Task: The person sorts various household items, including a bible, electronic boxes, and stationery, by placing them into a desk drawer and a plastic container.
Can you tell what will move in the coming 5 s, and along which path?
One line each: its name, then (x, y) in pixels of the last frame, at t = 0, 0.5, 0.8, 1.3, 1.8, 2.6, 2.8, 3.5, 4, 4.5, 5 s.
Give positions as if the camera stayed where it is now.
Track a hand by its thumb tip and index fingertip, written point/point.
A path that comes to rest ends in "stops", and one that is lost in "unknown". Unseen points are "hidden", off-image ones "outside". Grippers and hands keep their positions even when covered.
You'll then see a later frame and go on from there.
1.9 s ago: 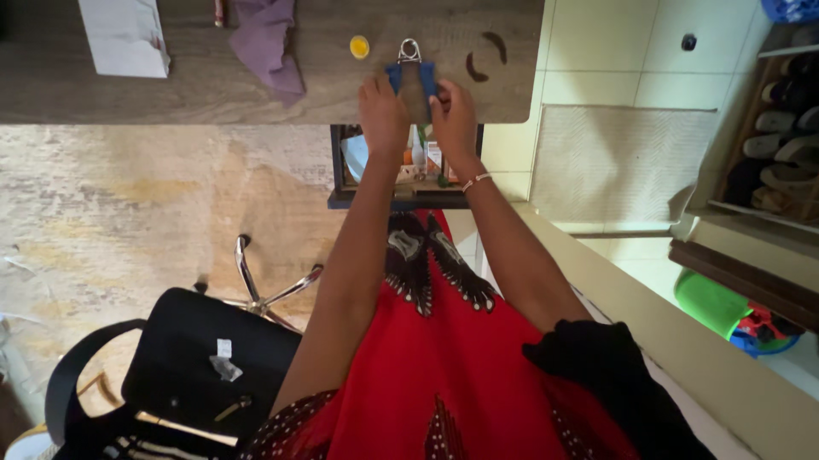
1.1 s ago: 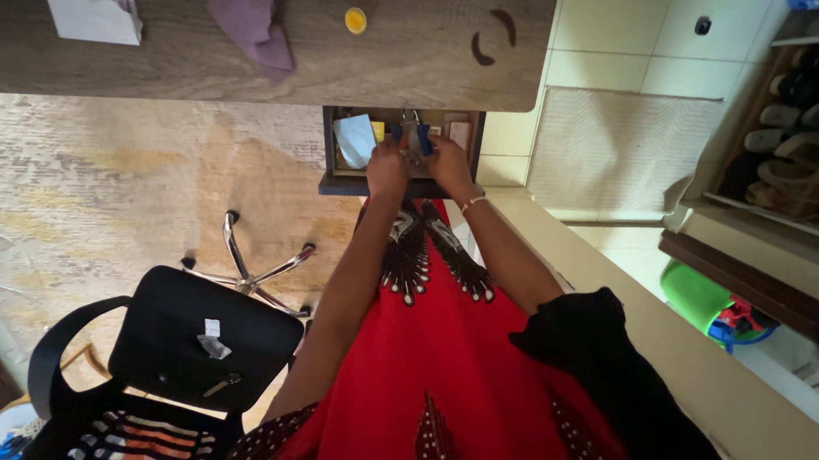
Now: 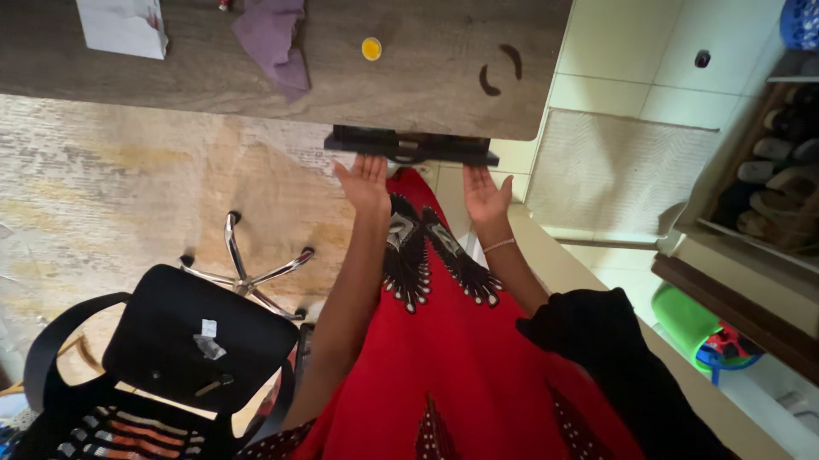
small yellow-lidded jar: (371, 49) (371, 49) (371, 49) (372, 48) outside outside stops
white envelope: (123, 24) (123, 24) (123, 24) (123, 24) (123, 24) (123, 24) (123, 24) outside outside outside outside
left hand: (332, 167)/(364, 154) (328, 124)/(359, 96) (338, 134)/(339, 132) (376, 48)/(359, 17) outside outside (135, 11)/outside (97, 15)/(88, 4) outside outside outside
right hand: (514, 176)/(479, 162) (529, 123)/(501, 106) (456, 138)/(449, 145) (385, 46)/(382, 37) outside outside outside outside outside outside outside

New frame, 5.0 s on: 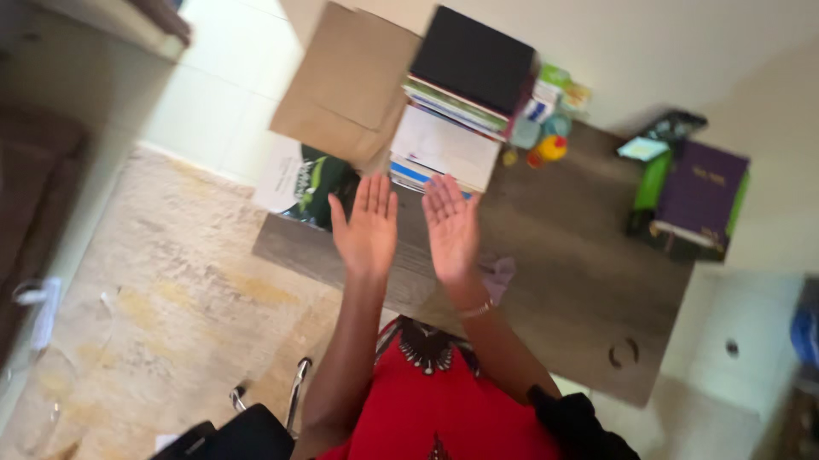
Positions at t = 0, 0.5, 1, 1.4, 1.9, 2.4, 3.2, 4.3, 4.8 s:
left hand: (329, 197)/(370, 174) outside/(203, 459) outside outside outside outside outside outside outside
right hand: (476, 197)/(447, 174) (368, 354)/(281, 360) outside outside outside outside outside outside outside

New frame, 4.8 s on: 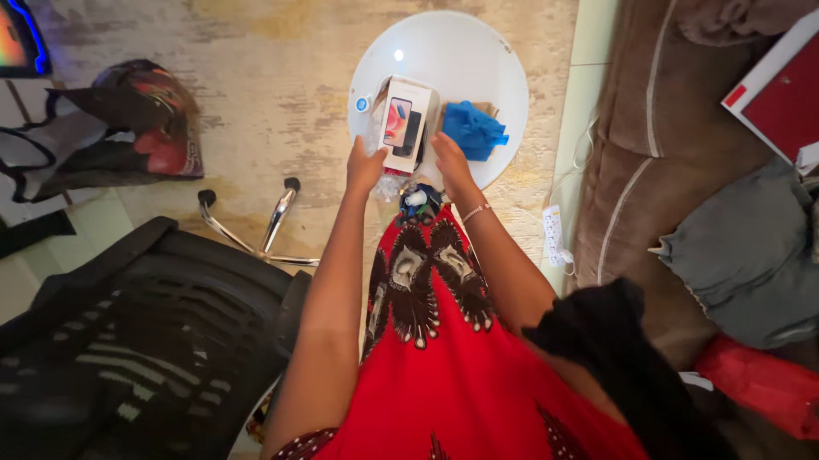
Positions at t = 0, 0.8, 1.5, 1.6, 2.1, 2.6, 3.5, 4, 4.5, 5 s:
clear plastic container: (403, 129) (412, 121) (326, 162) (298, 204) outside outside outside outside outside outside
white smartphone box: (404, 124) (415, 113) (318, 170) (287, 221) outside outside outside outside outside outside
left hand: (385, 149)/(358, 135) (390, 142)/(371, 120) (309, 211)/(279, 201) (290, 261)/(254, 252) outside outside outside outside outside outside
right hand: (437, 140)/(438, 134) (431, 134)/(437, 126) (369, 177)/(374, 140) (339, 214)/(339, 174) outside outside outside outside outside outside

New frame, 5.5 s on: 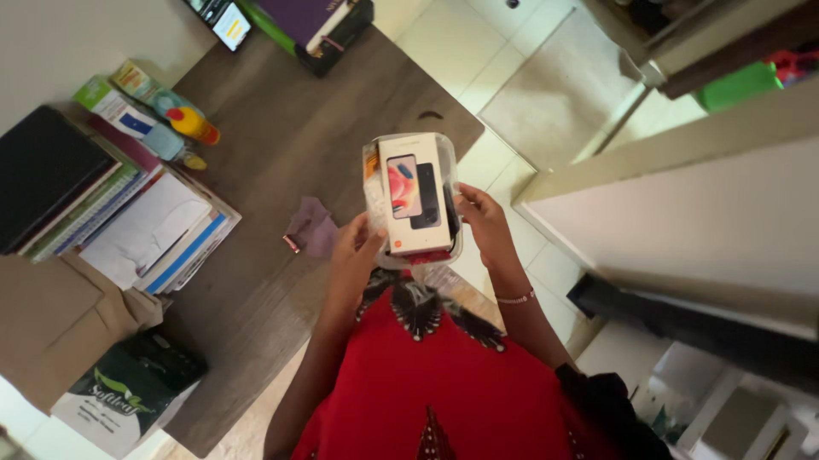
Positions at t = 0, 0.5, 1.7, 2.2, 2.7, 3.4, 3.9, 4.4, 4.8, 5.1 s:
clear plastic container: (412, 201) (403, 127) (406, 102) (434, 146) stops
white smartphone box: (415, 193) (401, 119) (413, 90) (399, 140) (415, 225) (480, 222) (485, 207) (495, 207) (482, 203) (454, 214)
left hand: (382, 230)/(375, 212) (394, 150)/(372, 144) (435, 116)/(386, 117) (441, 171)/(397, 172) (410, 275)/(399, 270) (431, 230)/(423, 231) (420, 218)/(414, 217) (457, 244)/(450, 243) (468, 230)/(463, 233) (457, 230)/(453, 232)
right hand: (459, 199)/(456, 186) (439, 136)/(432, 111) (441, 76)/(426, 83) (431, 104)/(398, 110) (441, 221)/(413, 202) (489, 225)/(482, 217) (494, 211)/(489, 206) (504, 213)/(498, 207) (491, 207)/(488, 198) (467, 215)/(461, 207)

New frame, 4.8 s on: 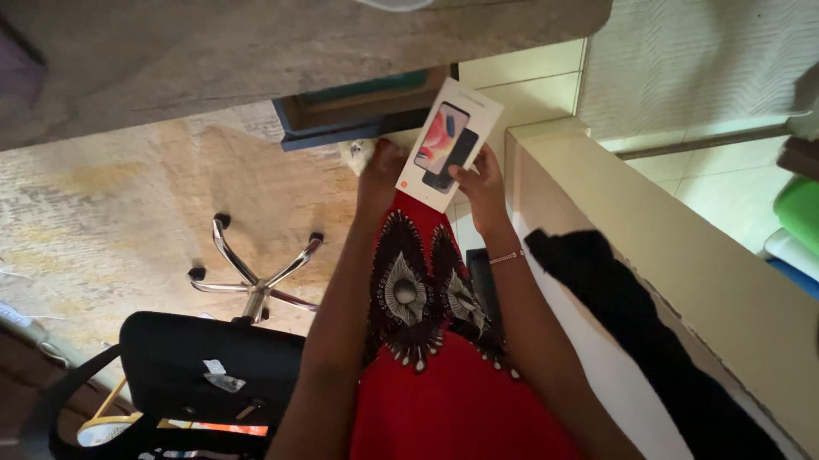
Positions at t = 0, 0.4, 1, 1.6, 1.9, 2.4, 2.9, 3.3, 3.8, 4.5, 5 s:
white smartphone box: (449, 144) (392, 123) (314, 83) hidden hidden hidden hidden hidden hidden hidden hidden
left hand: (399, 159)/(393, 150) (370, 160)/(372, 147) (304, 83)/(289, 72) (295, 123)/(296, 101) (301, 160)/(331, 138) (272, 130)/(310, 92) (266, 54)/(290, 22) (240, 137)/(306, 93) outside unknown
right hand: (453, 168)/(466, 142) (404, 152)/(416, 118) (412, 158)/(416, 145) (433, 142)/(432, 129) (467, 117)/(440, 113) (481, 71)/(440, 65) (469, 7)/outside (448, 113)/(377, 98) outside/(296, 384) unknown

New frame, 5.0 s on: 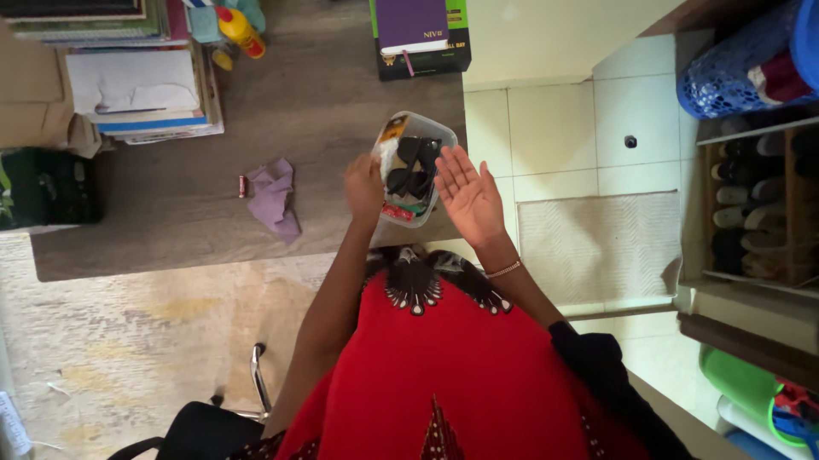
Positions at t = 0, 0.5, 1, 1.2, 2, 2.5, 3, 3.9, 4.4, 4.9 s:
packet of white clips with orange label: (388, 144) (405, 165) (357, 256) (345, 294) (370, 333) (369, 337) (368, 278) (412, 251) (390, 258) hidden
left hand: (378, 161)/(375, 164) (383, 162)/(385, 162) (357, 272)/(371, 254) (358, 304)/(364, 284) (367, 336)/(377, 321) (367, 341)/(374, 326) (375, 294)/(370, 286) (406, 246)/(404, 235) (376, 247)/(373, 239) (362, 240)/(358, 235)
right hand: (485, 164)/(456, 148) (399, 193)/(401, 177) (361, 289)/(369, 239) (358, 319)/(357, 274) (404, 211)/(401, 210) (403, 269)/(402, 271) (410, 279)/(409, 280) (417, 255)/(423, 235) (409, 253)/(419, 240) (388, 250)/(389, 248)

